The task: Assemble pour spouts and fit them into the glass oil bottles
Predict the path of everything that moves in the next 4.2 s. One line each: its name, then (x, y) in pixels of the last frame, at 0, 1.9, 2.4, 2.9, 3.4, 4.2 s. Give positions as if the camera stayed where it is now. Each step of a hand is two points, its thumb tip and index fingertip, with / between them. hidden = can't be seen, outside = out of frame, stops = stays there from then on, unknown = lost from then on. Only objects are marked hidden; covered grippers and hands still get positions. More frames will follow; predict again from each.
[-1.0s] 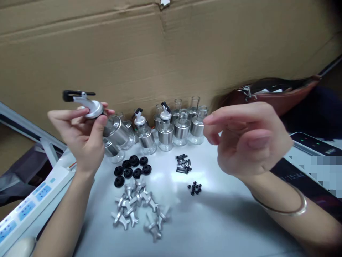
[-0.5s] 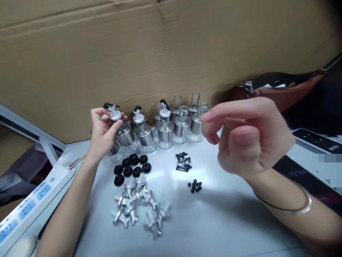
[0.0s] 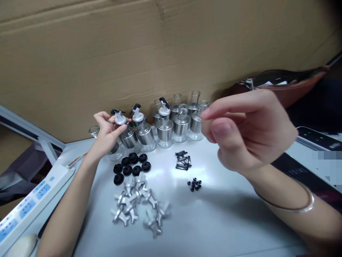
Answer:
silver pour spout body: (164, 211) (154, 207) (175, 182) (180, 196) (182, 192) (173, 189)

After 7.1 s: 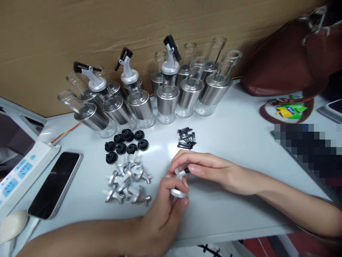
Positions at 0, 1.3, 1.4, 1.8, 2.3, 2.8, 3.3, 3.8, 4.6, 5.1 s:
silver pour spout body: (179, 185) (188, 177) (188, 177) (184, 160) (187, 156) (189, 156) (185, 159) (187, 170) (186, 178) (184, 167)
black ribbed rubber stopper: (126, 133) (123, 132) (124, 132) (122, 136) (165, 154) (174, 155) (173, 158) (176, 170) (177, 177) (176, 165)
left hand: (182, 197)/(188, 196) (117, 128)/(118, 132) (119, 129)/(119, 133) (126, 133)/(124, 136) (152, 151)/(152, 155) (162, 163)/(171, 152) (161, 159)/(168, 163) (166, 171)/(170, 176) (174, 179)/(175, 183) (177, 177)/(168, 163)
right hand: (184, 167)/(173, 174) (190, 174)/(190, 170) (189, 175)/(191, 170) (189, 164)/(191, 156) (188, 165)/(197, 156) (191, 163)/(195, 157) (189, 169)/(187, 163) (189, 174)/(191, 171) (184, 181)/(192, 185) (183, 171)/(181, 170)

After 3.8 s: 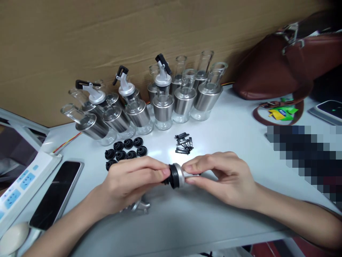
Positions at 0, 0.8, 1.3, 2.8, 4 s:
silver pour spout body: (182, 176) (181, 183) (180, 173) (174, 183) (176, 183)
black ribbed rubber stopper: (172, 176) (173, 183) (172, 172) (174, 193) (179, 194)
left hand: (162, 178)/(166, 182) (169, 186)/(171, 189) (173, 183)/(163, 170) (167, 203)/(162, 206) (169, 202)/(167, 200)
right hand: (185, 180)/(186, 177) (180, 187)/(187, 191) (178, 176)/(177, 176) (177, 185)/(170, 188) (193, 205)/(185, 197)

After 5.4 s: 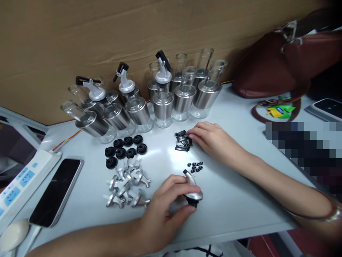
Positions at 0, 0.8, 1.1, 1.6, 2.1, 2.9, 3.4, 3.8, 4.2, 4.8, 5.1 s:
silver pour spout body: (192, 188) (183, 176) (183, 177) (180, 175) (187, 192) (191, 207) (189, 204) (189, 203) (191, 201) (186, 181) (186, 182)
small black spout tip cap: (185, 172) (173, 163) (172, 163) (171, 161) (178, 173) (181, 184) (179, 181) (180, 180) (179, 174) (178, 165) (178, 166)
black ribbed rubber stopper: (192, 202) (184, 188) (184, 189) (183, 189) (188, 209) (192, 227) (189, 225) (189, 224) (191, 221) (185, 195) (185, 196)
black spout lever: (188, 138) (178, 154) (178, 155) (180, 159) (186, 171) (192, 185) (191, 183) (189, 184) (194, 185) (187, 167) (187, 168)
left hand: (191, 208)/(203, 196) (186, 192)/(189, 177) (185, 193)/(189, 179) (183, 192)/(186, 174) (187, 213)/(193, 190) (195, 243)/(193, 207) (188, 236)/(189, 201) (189, 237)/(192, 204) (197, 243)/(200, 201) (185, 202)/(195, 181) (184, 205)/(193, 179)
right hand: (191, 135)/(188, 137) (183, 157)/(182, 154) (182, 161)/(185, 161) (181, 171)/(188, 167) (192, 178)/(183, 173) (202, 189)/(182, 195) (195, 190)/(183, 197) (198, 194)/(181, 197) (183, 173)/(184, 184) (180, 163)/(181, 164) (179, 162)/(181, 163)

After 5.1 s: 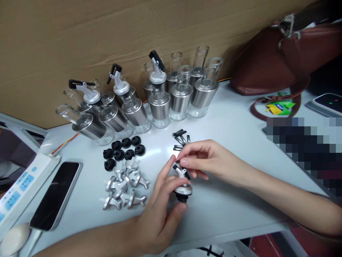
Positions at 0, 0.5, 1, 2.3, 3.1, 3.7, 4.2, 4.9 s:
silver pour spout body: (183, 183) (182, 185) (186, 186) (189, 204) (191, 216) (191, 214) (194, 177) (205, 171)
small black spout tip cap: (175, 167) (175, 169) (177, 170) (179, 183) (179, 190) (179, 190) (184, 160) hidden
black ribbed rubber stopper: (182, 198) (181, 200) (186, 203) (189, 224) (192, 236) (192, 235) hidden hidden
black spout lever: (184, 168) (186, 166) (187, 170) (191, 184) (189, 193) (189, 191) (195, 164) (209, 162)
left hand: (182, 206)/(189, 180) (181, 210)/(189, 183) (185, 210)/(193, 181) (192, 237)/(199, 209) (197, 251)/(196, 220) (196, 246)/(197, 217) (183, 210)/(184, 181) (195, 233)/(207, 206)
right hand: (175, 163)/(178, 164) (177, 164)/(181, 164) (176, 166)/(181, 169) (204, 192)/(177, 192) (202, 213)/(179, 185) (203, 214)/(178, 179) (191, 155)/(185, 172) (196, 150)/(205, 171)

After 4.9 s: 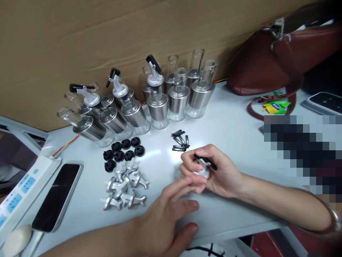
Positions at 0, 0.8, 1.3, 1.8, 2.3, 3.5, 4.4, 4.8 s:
silver pour spout body: (202, 170) (221, 160) (203, 66) (187, 76) (219, 97) (172, 112) (165, 125) (164, 133)
black ribbed rubber stopper: hidden hidden hidden hidden (225, 118) (170, 127) (165, 137) (166, 146)
black spout lever: (206, 161) (225, 152) (216, 53) (192, 66) hidden (173, 92) (168, 110) (165, 118)
steel-sleeved glass oil bottle: (178, 99) (178, 99) (178, 99) (176, 100) (173, 158) (181, 185) (175, 191) (176, 197)
right hand: (192, 150)/(202, 170) (203, 141)/(212, 156) (180, 83)/(202, 60) (179, 78)/(185, 69) (167, 121)/(214, 97) (171, 83)/(170, 115) (167, 119)/(157, 128) (165, 128)/(161, 137)

